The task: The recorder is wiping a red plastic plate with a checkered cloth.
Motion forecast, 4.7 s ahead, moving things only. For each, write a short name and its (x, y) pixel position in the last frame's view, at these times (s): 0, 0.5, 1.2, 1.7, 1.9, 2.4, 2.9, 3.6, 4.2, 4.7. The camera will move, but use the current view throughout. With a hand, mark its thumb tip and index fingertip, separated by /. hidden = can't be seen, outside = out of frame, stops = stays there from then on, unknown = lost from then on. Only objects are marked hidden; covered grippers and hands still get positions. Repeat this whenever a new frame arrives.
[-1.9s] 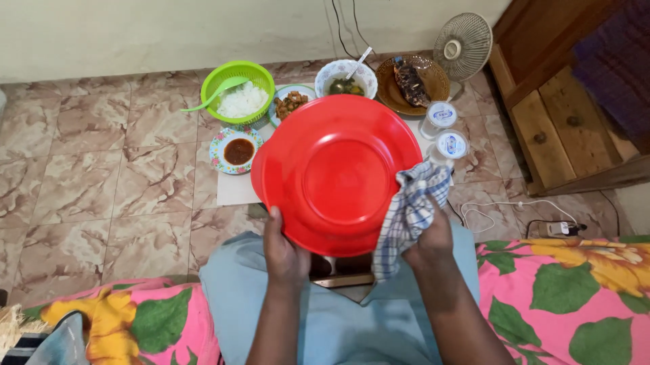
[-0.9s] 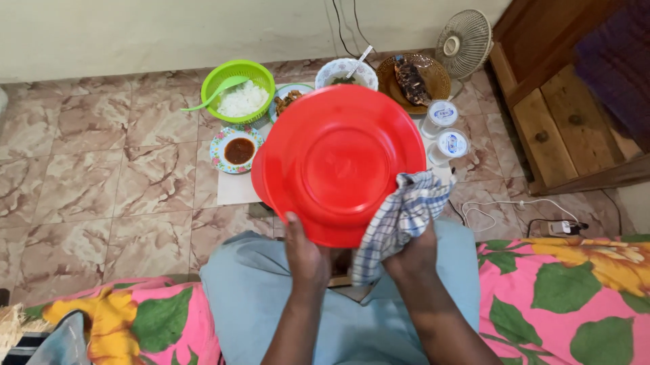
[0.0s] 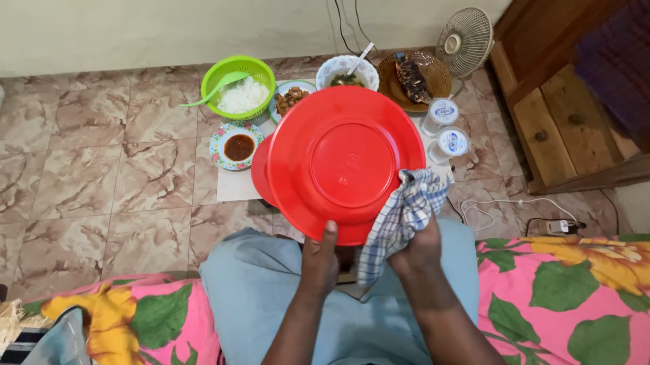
blue and white checkered cloth: (402, 216) (410, 208) (408, 212) (408, 214) (405, 215) (401, 218) (398, 220) (413, 208) (418, 209) (396, 220)
left hand: (330, 222)/(330, 201) (352, 235)/(350, 213) (353, 239)/(347, 214) (351, 239)/(353, 220) (351, 238)/(353, 217) (351, 233)/(342, 210) (348, 229)/(336, 208) (333, 234)/(331, 218) (289, 221)/(303, 202) (326, 229)/(326, 214)
right hand: (417, 189)/(401, 172) (419, 183)/(406, 169) (419, 191)/(402, 176) (417, 191)/(403, 177) (415, 189)/(400, 175) (416, 192)/(400, 176) (411, 193)/(392, 177) (423, 185)/(412, 170) (427, 186)/(409, 170) (406, 197)/(391, 185)

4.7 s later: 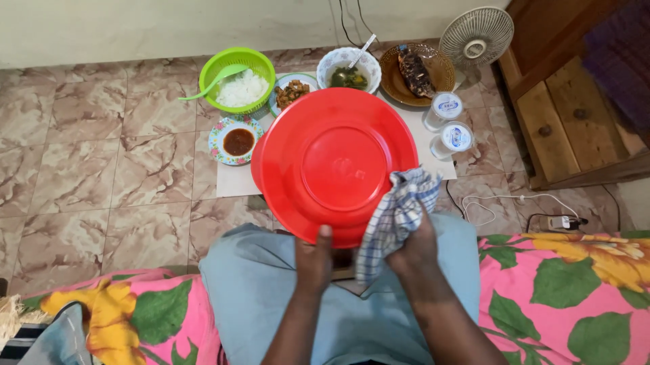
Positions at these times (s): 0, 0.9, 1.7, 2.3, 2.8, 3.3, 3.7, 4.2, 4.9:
red plastic plate: (339, 168) (345, 166) (342, 164) (343, 166) (345, 155) (329, 168) (315, 184) (339, 193) (303, 189)
blue and white checkered cloth: (397, 216) (405, 216) (405, 214) (403, 217) (397, 216) (388, 225) (378, 226) (340, 204) (383, 181)
left hand: (326, 225)/(326, 209) (337, 225)/(324, 204) (342, 229)/(331, 206) (331, 224)/(322, 204) (331, 222)/(336, 209) (314, 228)/(315, 203) (256, 217)/(287, 180) (309, 227)/(340, 208) (244, 228)/(278, 186)
right hand: (408, 193)/(393, 180) (418, 190)/(401, 174) (418, 190)/(404, 176) (418, 193)/(402, 177) (413, 198)/(407, 183) (400, 200)/(378, 187) (378, 212)/(386, 195) (328, 227)/(346, 176) (378, 185)/(387, 161)

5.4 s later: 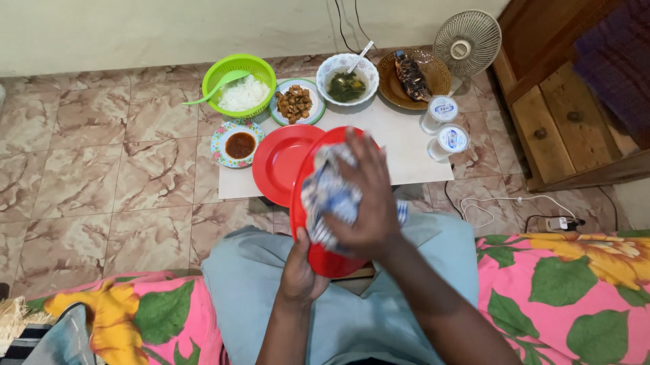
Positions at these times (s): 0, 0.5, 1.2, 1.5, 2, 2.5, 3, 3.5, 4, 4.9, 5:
red plastic plate: (335, 202) (323, 202) (321, 207) (317, 195) (359, 167) (329, 184) (328, 204) (343, 209) (336, 206) (330, 209) (330, 209)
blue and white checkered cloth: (334, 197) (348, 207) (400, 183) (397, 217) (408, 217) (351, 247) (400, 197) (332, 200) (329, 203) (336, 212) (343, 208)
left hand: (299, 230)/(327, 207) (283, 228)/(317, 203) (250, 233)/(285, 198) (242, 221)/(273, 186) (285, 202)/(267, 183) (296, 220)/(310, 196) (283, 227)/(304, 204) (293, 233)/(311, 204) (289, 237)/(312, 208) (276, 243)/(302, 212) (275, 244)/(303, 213)
right hand: (327, 213)/(336, 152) (344, 220)/(357, 171) (390, 161)/(384, 149) (404, 193)/(386, 181) (405, 211)/(412, 195) (325, 272)/(336, 233) (396, 203)/(408, 171) (341, 212)/(361, 151) (324, 246)/(333, 194) (331, 258)/(324, 204) (338, 256)/(332, 200)

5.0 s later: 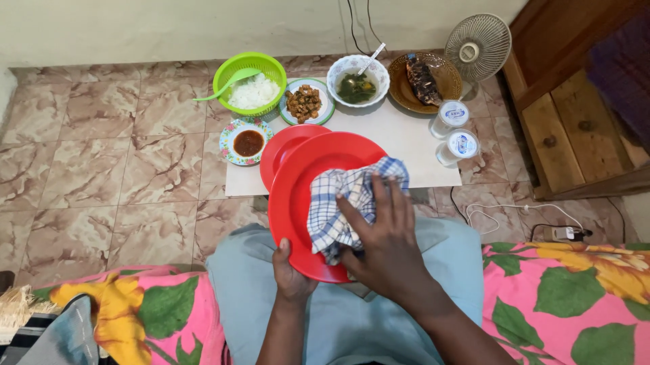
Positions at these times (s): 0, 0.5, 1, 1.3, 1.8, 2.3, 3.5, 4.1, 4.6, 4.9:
red plastic plate: (336, 207) (352, 206) (342, 235) (347, 245) (339, 185) (322, 198) (339, 178) (337, 188) (349, 161) (342, 182)
blue and white checkered cloth: (350, 207) (332, 212) (359, 198) (349, 208) (350, 225) (358, 227) (364, 213) (368, 216) (361, 205) (369, 215)
left hand: (280, 241)/(309, 210) (279, 240)/(320, 209) (290, 222)/(314, 208) (294, 219)/(320, 204) (286, 208)/(304, 189) (229, 206)/(272, 181) (281, 197)/(302, 177) (238, 189)/(291, 167) (318, 212)/(341, 196) (248, 206)/(298, 176)
right hand: (344, 254)/(339, 198) (316, 257)/(320, 201) (367, 240)/(346, 196) (372, 256)/(331, 220) (354, 255)/(331, 224) (363, 251)/(340, 239) (366, 240)/(345, 227) (374, 242)/(352, 231) (361, 240)/(342, 205) (383, 234)/(353, 218)

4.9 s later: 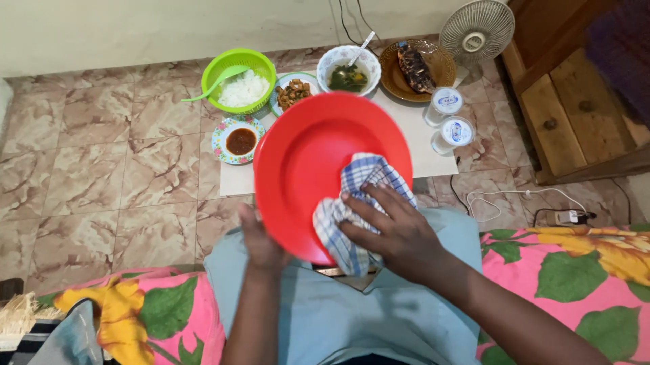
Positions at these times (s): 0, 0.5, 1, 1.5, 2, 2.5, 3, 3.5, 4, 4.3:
red plastic plate: (333, 178) (344, 166) (328, 197) (337, 169) (323, 211) (336, 183) (320, 202) (337, 183) (324, 204) (331, 208)
blue and white checkered cloth: (361, 211) (356, 209) (361, 222) (347, 212) (357, 232) (356, 220) (353, 228) (356, 219) (358, 229) (362, 232)
left hand: (238, 207)/(288, 175) (309, 221)/(338, 201) (250, 205)/(286, 176) (326, 240)/(336, 200) (225, 206)/(286, 186) (282, 220)/(310, 197) (212, 217)/(284, 183) (294, 221)/(319, 199) (217, 209)/(287, 187) (269, 209)/(295, 190)
right hand: (376, 230)/(344, 216) (348, 257)/(336, 215) (369, 248)/(344, 239) (339, 260)/(328, 212) (368, 257)/(342, 249) (361, 249)/(332, 230) (370, 251)/(338, 241) (360, 249)/(334, 230) (373, 250)/(341, 242) (368, 258)/(344, 250)

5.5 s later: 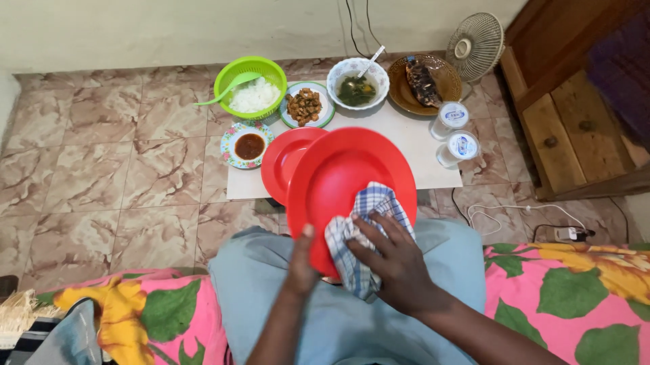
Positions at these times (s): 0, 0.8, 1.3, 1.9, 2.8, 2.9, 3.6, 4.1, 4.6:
red plastic plate: (350, 202) (347, 197) (340, 196) (348, 182) (347, 185) (340, 197) (345, 189) (331, 211) (331, 206)
blue and white checkered cloth: (367, 235) (369, 229) (366, 227) (361, 218) (363, 220) (368, 227) (359, 223) (358, 238) (356, 237)
left hand: (309, 228)/(334, 216) (273, 210)/(309, 188) (256, 210)/(305, 189) (332, 233)/(344, 212) (299, 232)/(331, 203) (248, 219)/(304, 195) (309, 241)/(331, 210) (270, 221)/(299, 198) (255, 234)/(307, 201)
right hand: (370, 265)/(346, 245) (373, 254)/(348, 242) (380, 250)/(352, 231) (359, 259)/(344, 220) (359, 264)/(349, 222) (377, 257)/(353, 233) (347, 270)/(342, 226) (361, 269)/(337, 257) (365, 266)/(343, 242)

